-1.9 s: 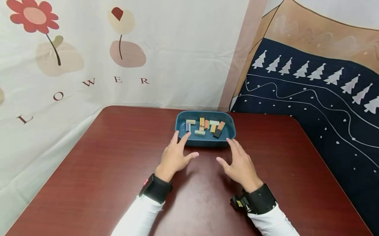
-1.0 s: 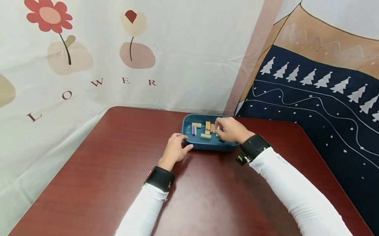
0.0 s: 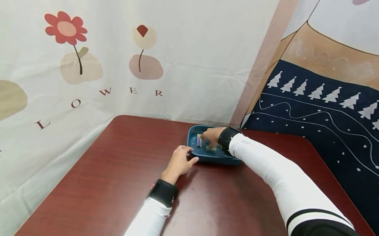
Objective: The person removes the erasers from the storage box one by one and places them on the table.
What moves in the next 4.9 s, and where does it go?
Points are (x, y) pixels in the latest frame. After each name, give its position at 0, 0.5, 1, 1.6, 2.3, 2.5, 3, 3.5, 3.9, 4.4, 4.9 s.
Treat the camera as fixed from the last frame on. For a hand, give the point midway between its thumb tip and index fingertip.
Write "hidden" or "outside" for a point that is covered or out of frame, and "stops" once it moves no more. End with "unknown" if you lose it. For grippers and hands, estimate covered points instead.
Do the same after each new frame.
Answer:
light blue eraser: (211, 149) (211, 149) (210, 150) (205, 144) (205, 154) (202, 160) (197, 176) (196, 183) stops
right hand: (207, 146) (207, 150) (206, 148) (204, 143) (203, 152) (202, 158) (197, 174) (196, 181) (197, 181) (197, 180) (197, 175)

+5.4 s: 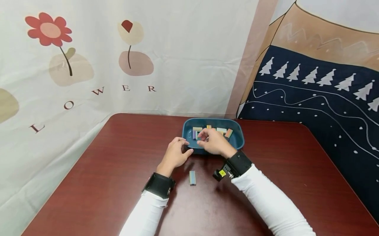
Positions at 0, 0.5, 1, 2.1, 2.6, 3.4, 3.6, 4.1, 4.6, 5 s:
orange and brown eraser: (209, 127) (209, 127) (209, 127) (208, 132) (207, 132) (206, 130) (205, 130) (202, 134) (202, 151) (202, 166)
right hand: (199, 141) (208, 128) (210, 130) (209, 131) (208, 136) (207, 133) (204, 130) (201, 132) (201, 149) (202, 164)

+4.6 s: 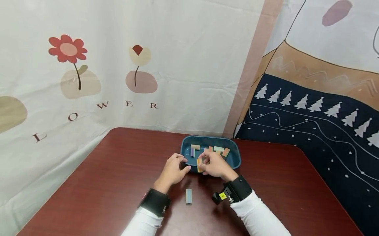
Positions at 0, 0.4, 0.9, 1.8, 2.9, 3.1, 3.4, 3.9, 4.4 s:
orange and brown eraser: (200, 165) (199, 180) (198, 189) stops
right hand: (199, 163) (199, 179) (197, 189) (199, 191) (202, 160) (201, 150) (197, 146) (193, 149) (192, 152)

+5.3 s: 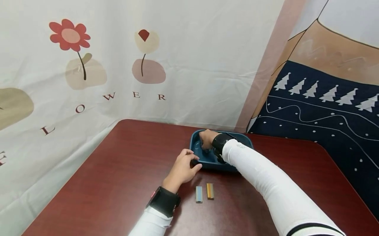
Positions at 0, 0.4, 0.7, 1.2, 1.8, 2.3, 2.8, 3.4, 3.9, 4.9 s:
purple and teal eraser: (203, 147) (203, 144) (203, 141) (208, 138) (217, 148) (224, 163) (225, 176) (220, 187) stops
right hand: (203, 146) (204, 147) (205, 145) (207, 142) (217, 146) (222, 160) (224, 174) (220, 184) stops

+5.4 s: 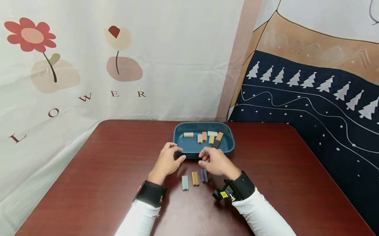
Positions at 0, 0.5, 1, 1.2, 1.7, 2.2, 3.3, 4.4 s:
beige and green eraser: (188, 134) (188, 134) (188, 134) (188, 134) (187, 137) (187, 138) (189, 129) (212, 152)
right hand: (201, 162) (194, 134) (192, 135) (189, 137) (189, 139) (186, 139) (186, 130) (213, 149)

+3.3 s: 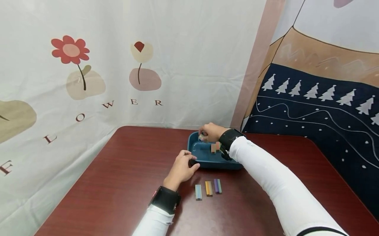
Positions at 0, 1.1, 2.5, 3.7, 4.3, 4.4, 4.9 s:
beige and green eraser: (203, 137) (226, 161) (226, 181) stops
right hand: (201, 138) (227, 158) (228, 180) (229, 170) (232, 148) (231, 145) (221, 139)

